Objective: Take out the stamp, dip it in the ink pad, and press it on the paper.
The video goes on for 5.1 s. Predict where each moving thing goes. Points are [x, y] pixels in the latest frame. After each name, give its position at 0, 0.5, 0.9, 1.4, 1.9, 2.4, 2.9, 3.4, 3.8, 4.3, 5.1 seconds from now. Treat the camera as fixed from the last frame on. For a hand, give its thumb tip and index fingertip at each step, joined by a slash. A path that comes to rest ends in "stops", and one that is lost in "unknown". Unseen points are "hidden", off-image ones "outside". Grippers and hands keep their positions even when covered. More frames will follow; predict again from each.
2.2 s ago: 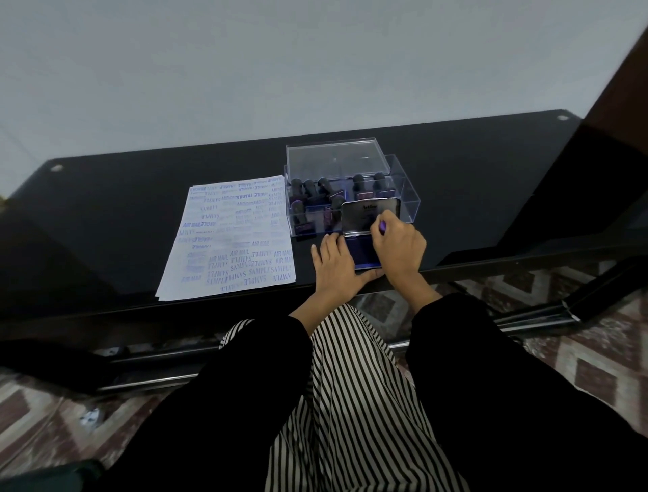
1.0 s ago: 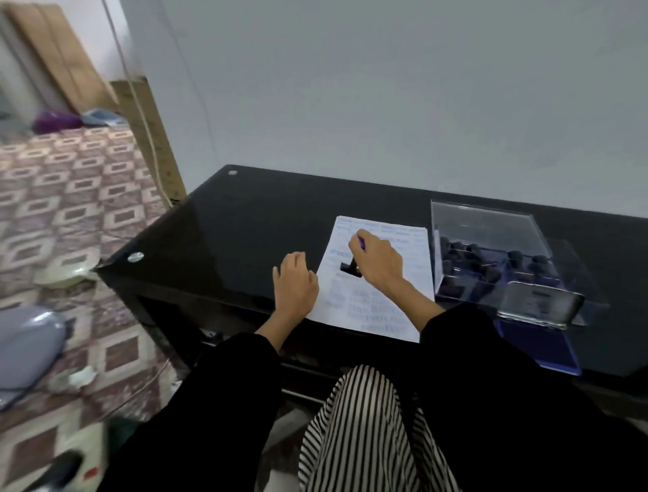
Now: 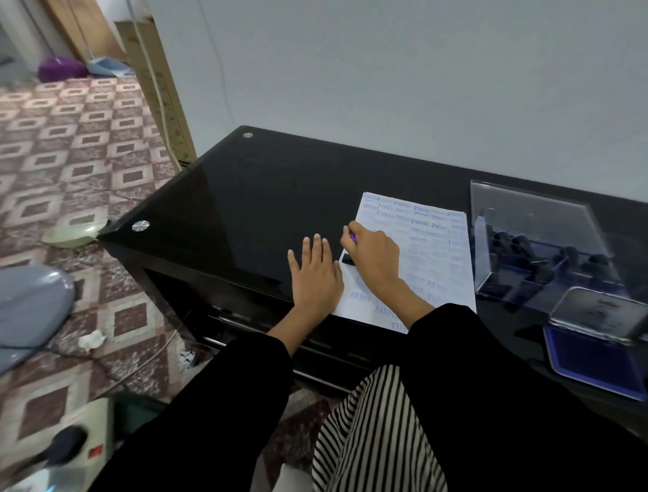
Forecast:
black stamp with purple top: [350, 250] [349, 248] [349, 248] [349, 247] [402, 255] [485, 239] [542, 245] [527, 264] [522, 265] [517, 275] [517, 275]
left hand: [334, 259]/[321, 235] [333, 259]/[321, 235] [334, 259]/[321, 235] [333, 259]/[321, 235] [334, 259]/[321, 236] [395, 262]/[400, 237] [494, 262]/[500, 237] [499, 266]/[496, 238] [498, 267]/[495, 240] [499, 267]/[493, 243] [496, 268]/[490, 248]
right hand: [349, 225]/[354, 238] [349, 225]/[354, 239] [348, 229]/[354, 242] [349, 225]/[353, 237] [410, 234]/[407, 250] [488, 225]/[504, 228] [536, 234]/[549, 239] [514, 260]/[539, 250] [520, 262]/[541, 248] [544, 272]/[552, 262] [490, 260]/[500, 255]

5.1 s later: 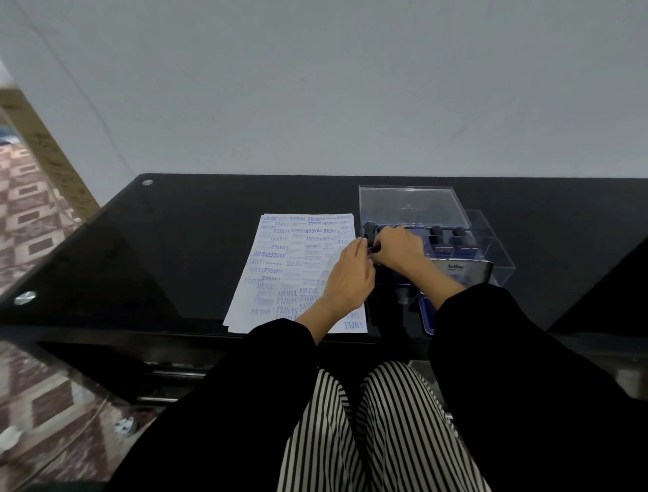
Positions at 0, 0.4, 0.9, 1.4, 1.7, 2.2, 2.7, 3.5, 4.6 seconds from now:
black stamp with purple top: [376, 252] [376, 249] [375, 250] [407, 223] [462, 258] [472, 305] [465, 309] [466, 303] [473, 315]
left hand: [370, 258]/[366, 242] [368, 258]/[366, 246] [370, 257]/[368, 245] [372, 257]/[372, 229] [410, 272]/[416, 244] [459, 338]/[425, 287] [455, 340]/[416, 282] stops
right hand: [368, 252]/[378, 246] [369, 253]/[378, 248] [369, 254]/[382, 243] [387, 232]/[406, 216] [447, 259]/[452, 239] [456, 311]/[462, 290] [452, 304]/[455, 304] [453, 300]/[455, 297] [456, 316]/[458, 307]

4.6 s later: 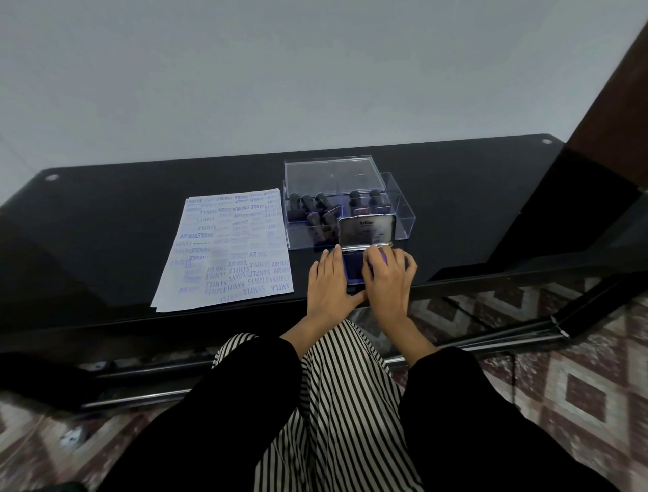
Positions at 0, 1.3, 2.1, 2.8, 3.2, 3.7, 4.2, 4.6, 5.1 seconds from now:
black stamp with purple top: [378, 260] [370, 256] [286, 225] [170, 252] [167, 260] [165, 266] [166, 265] [165, 260] [212, 247]
left hand: [370, 285]/[335, 242] [369, 285]/[335, 242] [241, 243]/[214, 219] [158, 280]/[138, 261] [152, 279]/[140, 264] [152, 282]/[142, 263] [152, 282]/[142, 263] [152, 283]/[142, 263] [158, 281]/[139, 262]
right hand: [370, 266]/[369, 257] [366, 261]/[365, 253] [281, 219]/[284, 214] [151, 247]/[162, 240] [157, 256]/[163, 252] [159, 261]/[159, 259] [162, 258]/[160, 257] [158, 257]/[160, 256] [201, 242]/[206, 240]

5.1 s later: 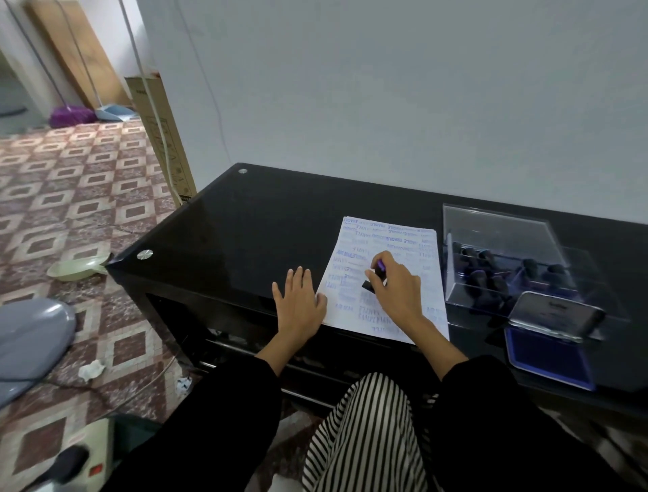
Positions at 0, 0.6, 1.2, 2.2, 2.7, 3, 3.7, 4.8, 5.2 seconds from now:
black stamp with purple top: [376, 276] [503, 305] [570, 343] [555, 346] [556, 345] [560, 325] [343, 268] [321, 281] [322, 280]
left hand: [317, 290]/[305, 266] [451, 318]/[440, 288] [536, 372]/[501, 318] [527, 371]/[502, 320] [532, 372]/[502, 319] [487, 339]/[487, 296] [313, 285]/[295, 265] [314, 293]/[296, 269] [315, 293]/[297, 279]
right hand: [368, 268]/[372, 267] [478, 298]/[483, 296] [540, 335]/[542, 334] [534, 341]/[533, 334] [535, 338]/[535, 332] [535, 318]/[537, 315] [333, 261]/[340, 258] [321, 277]/[319, 274] [322, 276]/[319, 273]

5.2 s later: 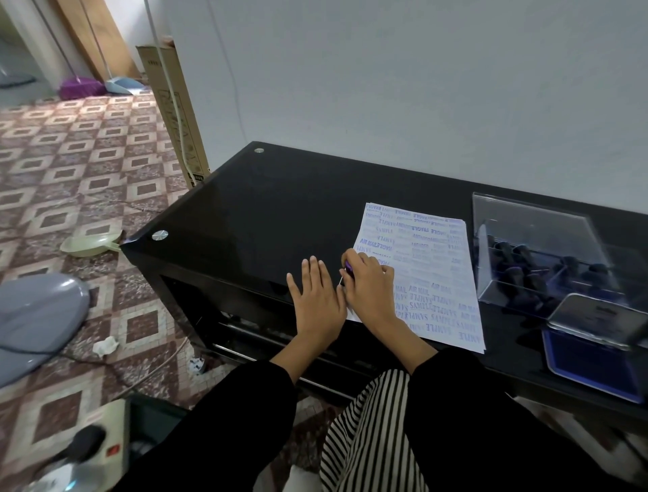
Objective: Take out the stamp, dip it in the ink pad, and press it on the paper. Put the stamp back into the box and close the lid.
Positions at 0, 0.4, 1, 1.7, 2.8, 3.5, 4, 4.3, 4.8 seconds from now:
black stamp with purple top: [347, 271] [346, 270] [398, 260] [516, 237] [503, 256] [483, 271] stops
Artline ink pad with hinged lid: [592, 356] [592, 356] [592, 356] [592, 356] [592, 356] [625, 364] [612, 374] [609, 371] [617, 372]
left hand: [339, 284]/[317, 267] [339, 286]/[318, 259] [328, 272]/[320, 255] [492, 249]/[494, 234] [498, 242]/[508, 232] [595, 327]/[615, 310] [569, 375]/[579, 348] [579, 373]/[575, 348] [597, 363]/[573, 339]
right hand: [346, 267]/[343, 263] [346, 264]/[343, 259] [395, 250]/[396, 247] [510, 241]/[521, 226] [515, 254]/[527, 252] [636, 323]/[618, 310] [607, 380]/[606, 366] [603, 377]/[603, 360] [604, 390]/[630, 362]

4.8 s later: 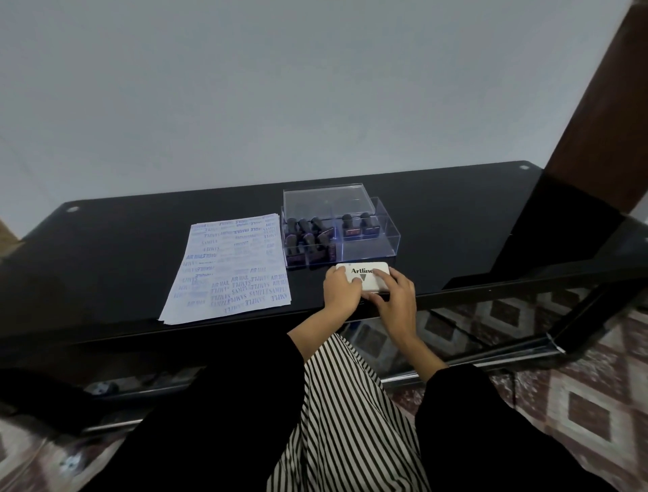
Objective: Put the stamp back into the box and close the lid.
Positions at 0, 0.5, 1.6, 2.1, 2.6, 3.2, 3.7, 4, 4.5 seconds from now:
Artline ink pad with hinged lid: [363, 277] [373, 214] [363, 229] [363, 235] [365, 234] [366, 235] stops
left hand: [353, 277]/[345, 268] [357, 223]/[357, 213] [356, 232]/[360, 222] [356, 246]/[361, 230] [358, 249]/[361, 232] [354, 241]/[362, 233] [356, 251]/[361, 236] [355, 243]/[360, 235] [342, 221]/[352, 224]
right hand: [368, 293]/[377, 268] [373, 225]/[380, 210] [368, 232]/[368, 225] [369, 243]/[362, 231] [368, 240]/[361, 231] [362, 253]/[359, 227] [363, 250]/[359, 228] [363, 251]/[360, 230] [362, 238]/[362, 234]

